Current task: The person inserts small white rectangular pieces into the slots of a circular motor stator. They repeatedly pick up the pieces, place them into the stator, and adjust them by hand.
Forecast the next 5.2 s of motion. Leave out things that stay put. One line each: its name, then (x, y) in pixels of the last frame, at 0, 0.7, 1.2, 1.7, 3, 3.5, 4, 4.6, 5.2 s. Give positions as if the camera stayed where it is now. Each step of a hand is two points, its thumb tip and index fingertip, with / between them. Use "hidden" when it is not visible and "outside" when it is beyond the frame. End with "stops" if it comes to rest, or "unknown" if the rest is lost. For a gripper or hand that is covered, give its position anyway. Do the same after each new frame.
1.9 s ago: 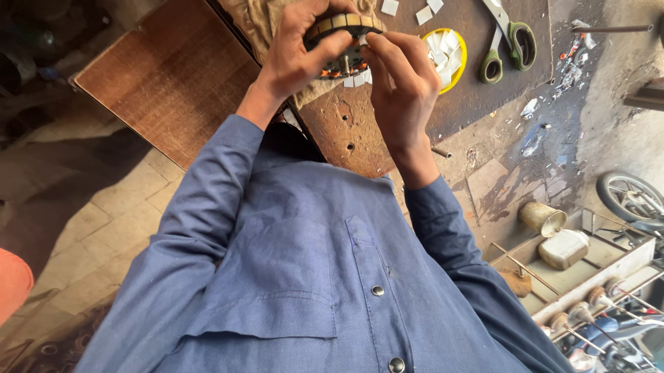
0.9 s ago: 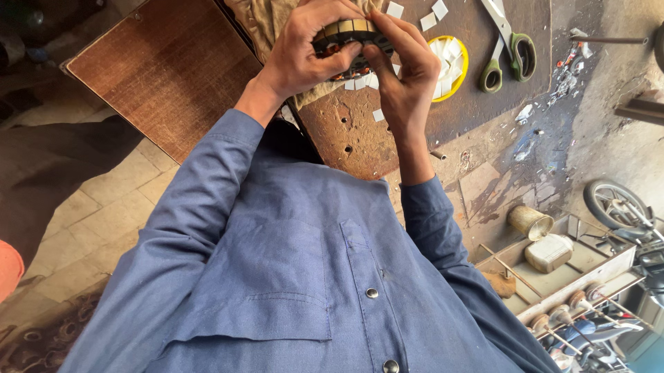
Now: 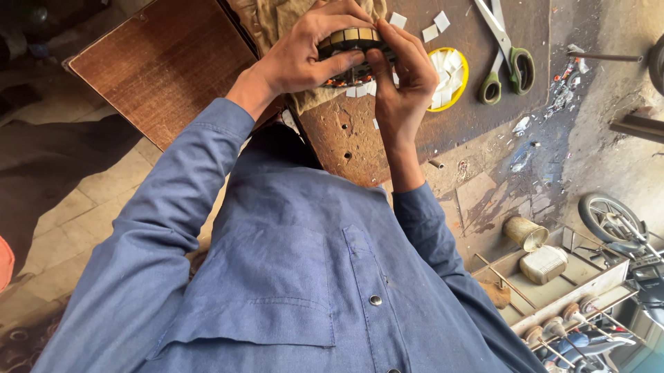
circular motor stator with shaft: (351, 52) (353, 41) (370, 2) (376, 10) (371, 47) (370, 43) (380, 39) (388, 61) (373, 55)
left hand: (359, 63)/(371, 34) (358, 53)/(355, 29) (359, 46)/(355, 24) (357, 43)/(368, 10) (340, 96)/(352, 72) (342, 83)/(355, 59) (352, 66)/(364, 36) (374, 70)/(381, 46) (408, 55)/(403, 6)
right hand: (370, 52)/(384, 22) (368, 50)/(380, 17) (371, 48)/(380, 16) (365, 53)/(382, 12) (346, 107)/(365, 85) (347, 96)/(372, 72) (363, 67)/(388, 43) (398, 74)/(408, 66) (387, 63)/(393, 73)

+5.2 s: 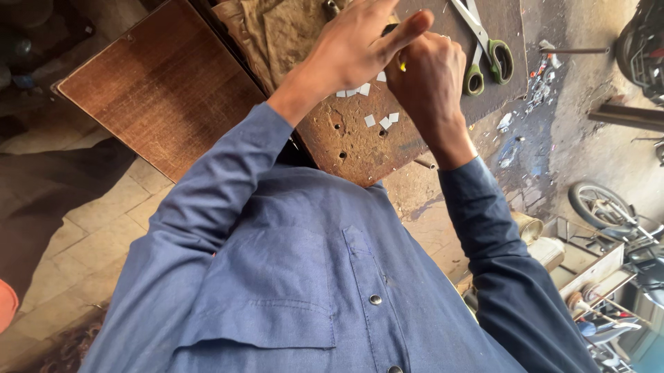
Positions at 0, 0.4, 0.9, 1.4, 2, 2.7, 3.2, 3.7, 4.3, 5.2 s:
circular motor stator with shaft: (390, 31) (399, 39) (433, 12) (433, 12) (433, 12) (433, 12) (433, 12) outside (383, 46) (377, 47)
small folded white piece: hidden hidden (415, 59) (409, 67) (406, 79) (415, 80) (427, 82) (441, 86) (398, 61) (386, 43)
left hand: (423, 30)/outside (415, 5)/(402, 23) (412, 67)/(406, 56) (405, 78)/(403, 65) (404, 75)/(398, 73) (410, 82)/(412, 77) (435, 11)/outside outside (380, 49)/(363, 11) (384, 55)/(381, 24)
right hand: (395, 47)/(401, 57) (405, 36)/(411, 47) (421, 71)/(408, 68) (414, 71)/(414, 61) (406, 88)/(404, 76) (417, 90)/(414, 82) (435, 85)/(435, 70) (448, 90)/(449, 81) (405, 65)/(406, 57) (389, 50)/(394, 42)

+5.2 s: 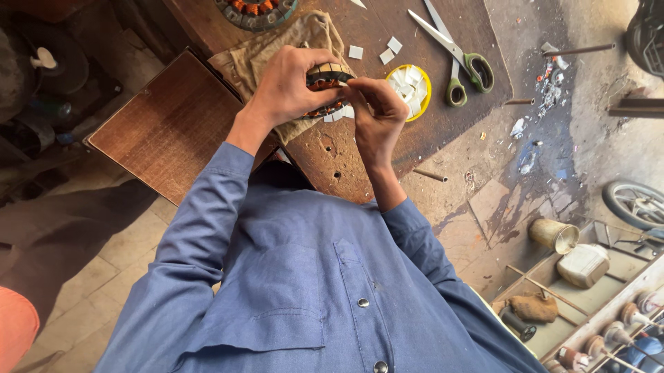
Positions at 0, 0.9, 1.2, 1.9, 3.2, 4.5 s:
circular motor stator with shaft: (328, 89) (318, 88) (316, 85) (308, 80) (307, 82) (302, 86)
left hand: (344, 94)/(337, 69) (331, 87)/(316, 73) (328, 90)/(317, 79) stops
right hand: (348, 90)/(351, 82) (336, 86)/(337, 81) (335, 86)/(334, 80) (332, 87)/(332, 82) (330, 93)/(330, 86) (329, 88)/(325, 82)

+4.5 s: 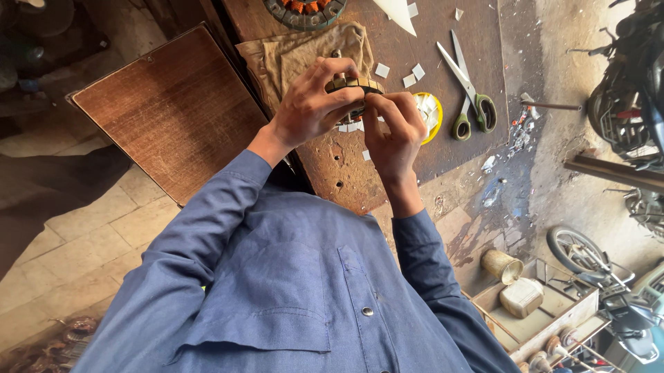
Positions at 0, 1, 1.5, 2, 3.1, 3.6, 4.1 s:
left hand: (364, 104)/(361, 92) (363, 107)/(358, 84) (362, 105)/(356, 81) (359, 110)/(365, 76) (356, 101)/(364, 82) (351, 98)/(349, 76) (354, 94)/(353, 70)
right hand: (369, 102)/(370, 96) (373, 104)/(375, 97) (373, 102)/(376, 94) (375, 105)/(370, 97) (368, 102)/(375, 96) (368, 105)/(370, 88) (359, 103)/(368, 81)

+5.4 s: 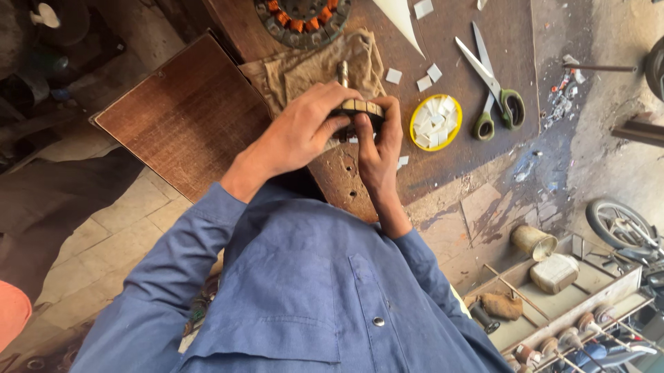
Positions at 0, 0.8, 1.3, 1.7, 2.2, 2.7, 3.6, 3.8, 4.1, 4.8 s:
circular motor stator with shaft: (355, 114) (353, 115) (361, 130) (357, 152) (384, 145) (390, 134) (380, 136) stops
small white rectangular piece: (377, 162) (377, 162) (377, 162) (377, 162) (377, 162) (377, 162) (384, 169) (390, 196) stops
left hand: (346, 120)/(358, 98) (349, 116)/(356, 96) (350, 139)/(361, 108) (346, 164)/(353, 120) (366, 149)/(370, 129) (375, 112)/(357, 103) (327, 99)/(316, 72) (304, 116)/(296, 99) (299, 139)/(297, 137) (355, 152)/(357, 121)
right hand: (362, 113)/(367, 109) (385, 109)/(363, 99) (356, 140)/(369, 118) (354, 166)/(368, 143) (420, 151)/(433, 123) (413, 164)/(421, 157) (375, 191)/(379, 169) (382, 210)/(382, 188) (406, 167)/(408, 149) (369, 144)/(375, 122)

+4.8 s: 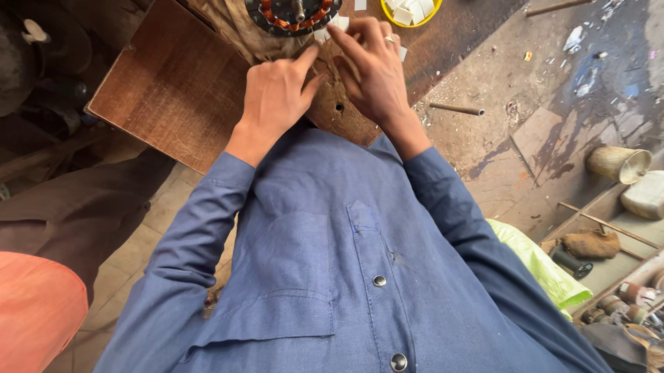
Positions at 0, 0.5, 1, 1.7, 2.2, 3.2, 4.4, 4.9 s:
small white rectangular piece: (341, 23) (351, 29) (365, 38) (365, 38) (365, 38) (365, 38) hidden hidden
small white rectangular piece: hidden hidden hidden (342, 50) (327, 39) (329, 50) hidden hidden
small white rectangular piece: hidden hidden (350, 53) (350, 53) (350, 53) (350, 54) (342, 58) (331, 66)
left hand: (327, 75)/(316, 37) (340, 76)/(332, 15) (349, 83)/(334, 9) (291, 104)/(286, 89) (334, 79)/(331, 40) (313, 93)/(310, 61) (327, 69)/(337, 53) (335, 67)/(318, 31)
right hand: (341, 61)/(337, 31) (350, 70)/(346, 32) (384, 62)/(376, 37) (370, 128)/(366, 98) (361, 73)/(379, 35) (344, 90)/(354, 56) (351, 75)/(350, 58) (345, 76)/(360, 60)

